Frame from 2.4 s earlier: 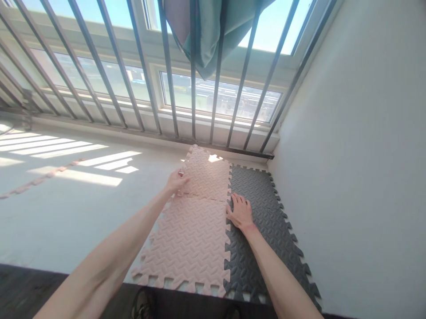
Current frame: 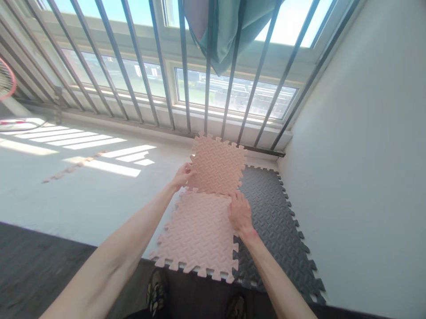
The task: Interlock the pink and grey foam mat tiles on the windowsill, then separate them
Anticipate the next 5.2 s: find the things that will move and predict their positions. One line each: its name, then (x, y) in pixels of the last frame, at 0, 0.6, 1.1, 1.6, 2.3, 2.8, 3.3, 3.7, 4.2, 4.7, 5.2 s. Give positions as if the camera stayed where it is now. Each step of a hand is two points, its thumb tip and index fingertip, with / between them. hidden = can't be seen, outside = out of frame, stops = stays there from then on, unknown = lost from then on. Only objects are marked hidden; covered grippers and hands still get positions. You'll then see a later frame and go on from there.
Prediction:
pink foam mat tile: (216, 166) (209, 136) (199, 179) (180, 190) (103, 193) (106, 189) (112, 194) stops
pink foam mat tile: (200, 230) (194, 232) (190, 249) (190, 249) (190, 249) (190, 249) (190, 249) (200, 243) (210, 260) (203, 243) (206, 233)
left hand: (200, 171)/(194, 166) (190, 157)/(184, 154) (173, 187)/(170, 182) (148, 217)/(149, 219) (97, 209)/(89, 207) (97, 203)/(90, 200) (156, 210)/(150, 207) (179, 218)/(171, 218) (188, 220)/(181, 207) (182, 217)/(176, 201) (224, 214)/(222, 199)
right hand: (230, 202)/(226, 193) (203, 213)/(202, 201) (236, 197)/(226, 195) (204, 215)/(210, 205) (245, 256)/(238, 246) (245, 256)/(239, 247) (246, 256)/(239, 244) (243, 247)/(237, 230) (243, 228)/(239, 214) (248, 222)/(245, 210) (278, 211)/(286, 204)

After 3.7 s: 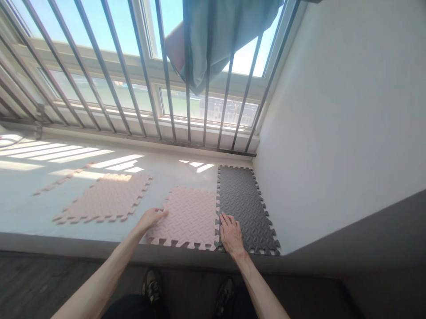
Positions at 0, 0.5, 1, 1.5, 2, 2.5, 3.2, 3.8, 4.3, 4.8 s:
pink foam mat tile: (186, 216) (189, 209) (187, 212) (191, 213) (191, 216) (184, 214) (172, 206) (74, 189) (99, 194) (110, 196)
left hand: (169, 211)/(163, 213) (177, 207)/(171, 201) (173, 209)/(166, 198) (208, 206)/(206, 194) (173, 204)/(163, 202) (174, 212)/(171, 196) (135, 215)/(146, 215) (99, 197)/(89, 201) unknown
right hand: (222, 227)/(218, 215) (223, 214)/(220, 204) (226, 209)/(224, 201) (251, 199)/(257, 193) (221, 213)/(220, 211) (223, 224)/(219, 213) (203, 211)/(206, 209) (213, 218)/(212, 216) (227, 249)/(226, 237) (233, 250)/(220, 238)

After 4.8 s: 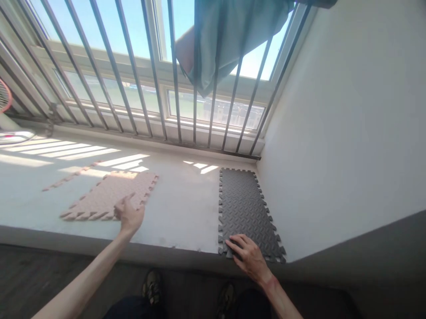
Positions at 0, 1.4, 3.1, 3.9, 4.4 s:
grey foam mat tile: (240, 183) hidden (208, 197) (104, 198) (108, 199)
grey foam mat tile: (249, 226) (239, 235) (245, 237) stops
right hand: (237, 255)/(225, 242) (235, 217)/(233, 207) (225, 216)/(226, 209) (242, 260)/(236, 256) (278, 277)/(276, 282)

